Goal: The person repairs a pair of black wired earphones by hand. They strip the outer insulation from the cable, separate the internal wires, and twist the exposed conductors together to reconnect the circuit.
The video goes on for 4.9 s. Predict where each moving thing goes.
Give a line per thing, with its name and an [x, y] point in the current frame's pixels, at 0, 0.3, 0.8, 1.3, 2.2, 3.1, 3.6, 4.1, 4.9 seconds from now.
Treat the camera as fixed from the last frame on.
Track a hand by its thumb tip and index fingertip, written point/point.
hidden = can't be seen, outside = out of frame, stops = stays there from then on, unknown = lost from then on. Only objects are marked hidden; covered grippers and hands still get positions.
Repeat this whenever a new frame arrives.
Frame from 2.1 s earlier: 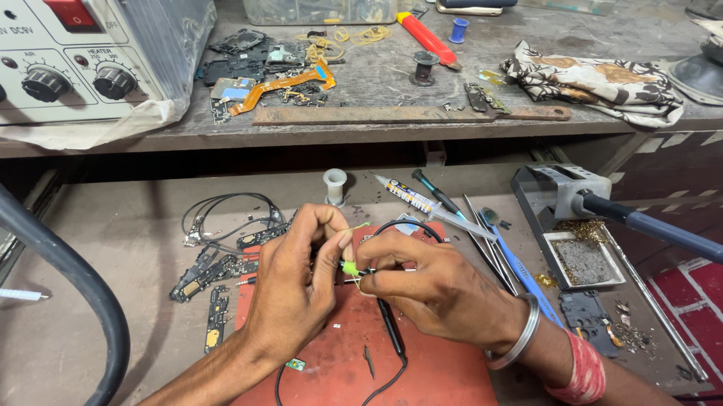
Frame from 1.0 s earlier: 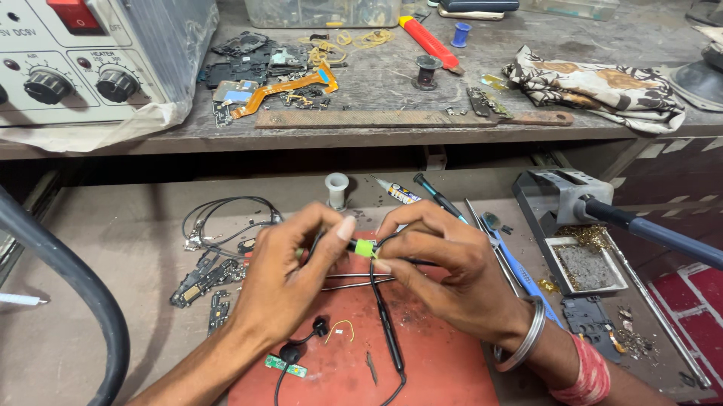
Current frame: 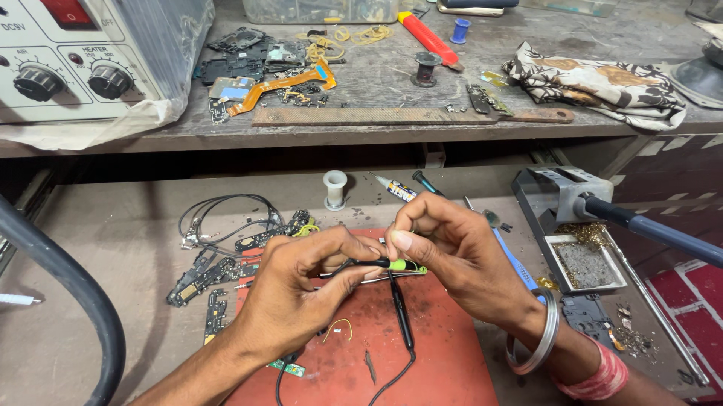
black neckband earphones: [390, 265] [392, 268] [392, 260] [383, 250] [383, 252] [372, 246] [375, 238] [372, 253] [375, 252]
left hand: [369, 272]/[374, 259] [374, 276]/[380, 262] [356, 266]/[361, 278] [359, 255]/[346, 241] [363, 259]/[341, 245] [356, 270]/[370, 246] [354, 259]/[346, 251] [352, 240]/[370, 237] [380, 309]/[365, 271]
right hand: [400, 240]/[397, 243] [402, 243]/[397, 245] [413, 221]/[405, 222] [409, 233]/[400, 212] [397, 243]/[398, 234] [388, 262]/[381, 242] [391, 254]/[388, 233] [388, 269]/[391, 252] [393, 269]/[394, 251]

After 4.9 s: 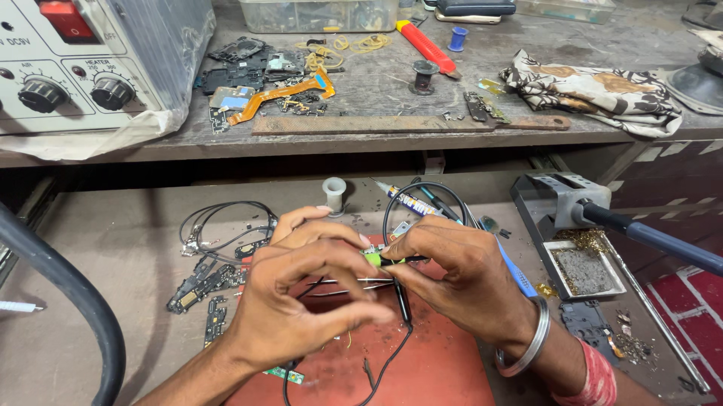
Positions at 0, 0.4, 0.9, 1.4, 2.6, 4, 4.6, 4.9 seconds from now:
black neckband earphones: [374, 258] [374, 254] [357, 237] [356, 236] [347, 230] [350, 235] [367, 246] [366, 243]
left hand: [379, 314]/[364, 277] [371, 266]/[374, 239] [344, 240]/[349, 236] [343, 237]/[349, 238] [332, 227]/[339, 243] [339, 243]/[342, 230] [365, 266]/[363, 232] [352, 270]/[365, 246]
right hand: [392, 275]/[393, 257] [390, 269]/[394, 247] [397, 248]/[401, 220] [400, 247]/[399, 230] [408, 228]/[414, 213] [404, 241]/[403, 212] [389, 263]/[388, 238] [388, 263]/[382, 241]

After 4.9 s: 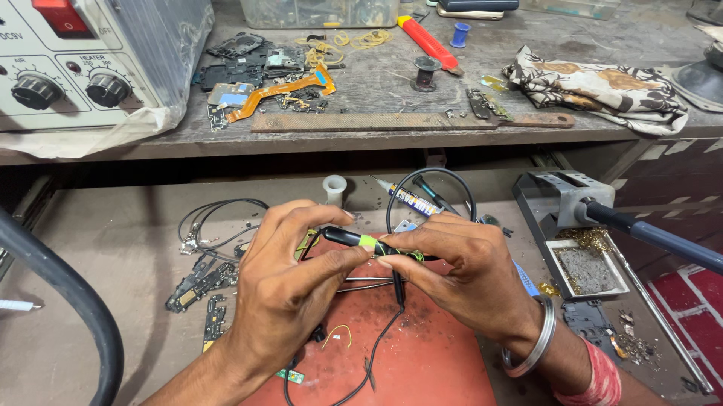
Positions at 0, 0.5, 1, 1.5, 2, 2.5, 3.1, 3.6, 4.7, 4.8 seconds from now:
black neckband earphones: [367, 242] [375, 228] [369, 238] [373, 233] [367, 242] [367, 241] [378, 251] [371, 264] stops
left hand: [353, 270]/[366, 246] [362, 269]/[356, 255] [352, 255]/[350, 233] [358, 263]/[354, 247] [352, 254]/[345, 238] [347, 256]/[340, 238] [353, 286]/[357, 252] [343, 247]/[338, 240] [342, 235]/[346, 236] [349, 241]/[351, 241]
right hand: [389, 263]/[383, 240] [397, 247]/[395, 228] [389, 259]/[391, 235] [392, 255]/[396, 231] [388, 264]/[393, 235] [392, 260]/[407, 231] [388, 267]/[386, 242] [387, 277]/[395, 237] [380, 277]/[379, 244] [380, 279]/[381, 248]

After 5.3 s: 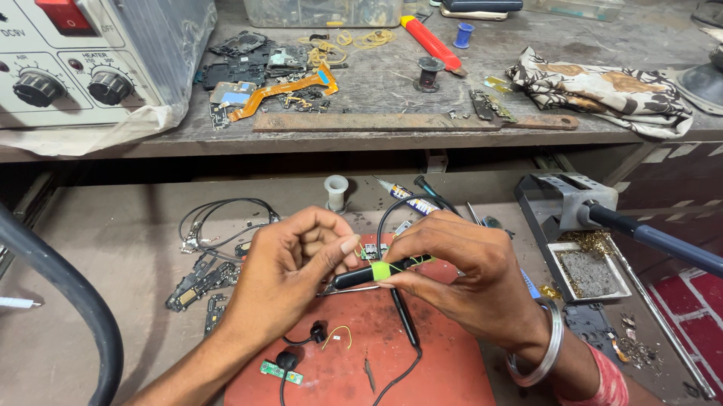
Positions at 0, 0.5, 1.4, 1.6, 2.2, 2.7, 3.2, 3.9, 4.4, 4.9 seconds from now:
black neckband earphones: [380, 271] [381, 252] [374, 247] [373, 250] [362, 263] [372, 251] [374, 246] [372, 245] [375, 242] [374, 249]
left hand: [352, 242]/[354, 242] [370, 283]/[379, 266] [354, 282]/[363, 257] [356, 260]/[351, 248] [339, 245]/[339, 235] [335, 329]/[323, 304] [359, 262]/[358, 241] [368, 272]/[362, 255] [361, 261]/[364, 222] [360, 260]/[375, 236]
right hand: [390, 285]/[394, 258] [397, 266]/[396, 242] [392, 262]/[382, 239] [389, 265]/[381, 242] [385, 283]/[375, 259] [392, 266]/[388, 245] [394, 262]/[392, 242] [388, 264]/[391, 246] [396, 260]/[395, 245] [395, 264]/[393, 247]

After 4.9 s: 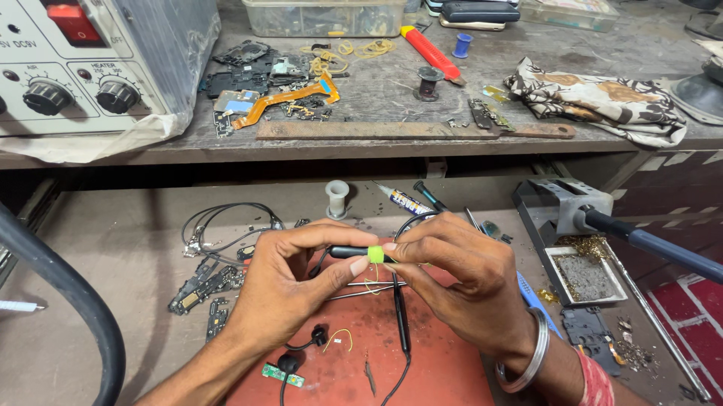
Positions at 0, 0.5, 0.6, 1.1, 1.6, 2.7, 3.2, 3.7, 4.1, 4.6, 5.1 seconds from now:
left hand: [361, 265]/[376, 241] [362, 268]/[371, 252] [360, 267]/[368, 253] [353, 284]/[354, 265] [336, 247]/[342, 225] [354, 274]/[370, 257] [321, 221]/[328, 233] [349, 251]/[350, 259] [341, 274]/[339, 276] [309, 223]/[313, 201] [373, 286]/[332, 268]
right hand: [396, 270]/[394, 252] [394, 276]/[388, 256] [394, 274]/[388, 253] [391, 277]/[380, 258] [392, 273]/[385, 256] [391, 278]/[386, 260] [389, 279]/[384, 265] [386, 276]/[382, 262] [395, 258]/[399, 240] [394, 262]/[398, 246] [395, 263]/[399, 247]

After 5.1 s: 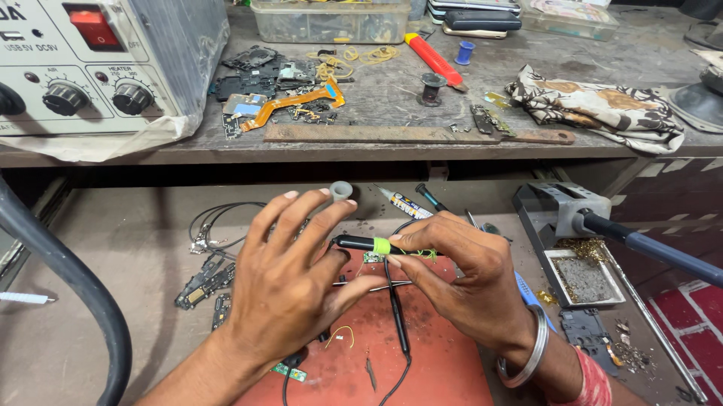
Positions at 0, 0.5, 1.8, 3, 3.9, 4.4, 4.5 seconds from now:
black neckband earphones: [381, 246] [376, 255] [373, 261] [365, 252] [354, 236] stops
dark metal tweezers: hidden hidden hidden [507, 288] [503, 281] [517, 308] [518, 309]
left hand: [376, 284]/[336, 265] [344, 243]/[337, 235] [360, 274]/[367, 252] [357, 259]/[365, 251] [341, 241]/[351, 233] stops
right hand: [397, 262]/[402, 246] [392, 274]/[390, 257] [393, 279]/[390, 262] [474, 233]/[477, 225] [494, 279]/[504, 282] [508, 295]/[515, 299] [516, 298]/[523, 298]

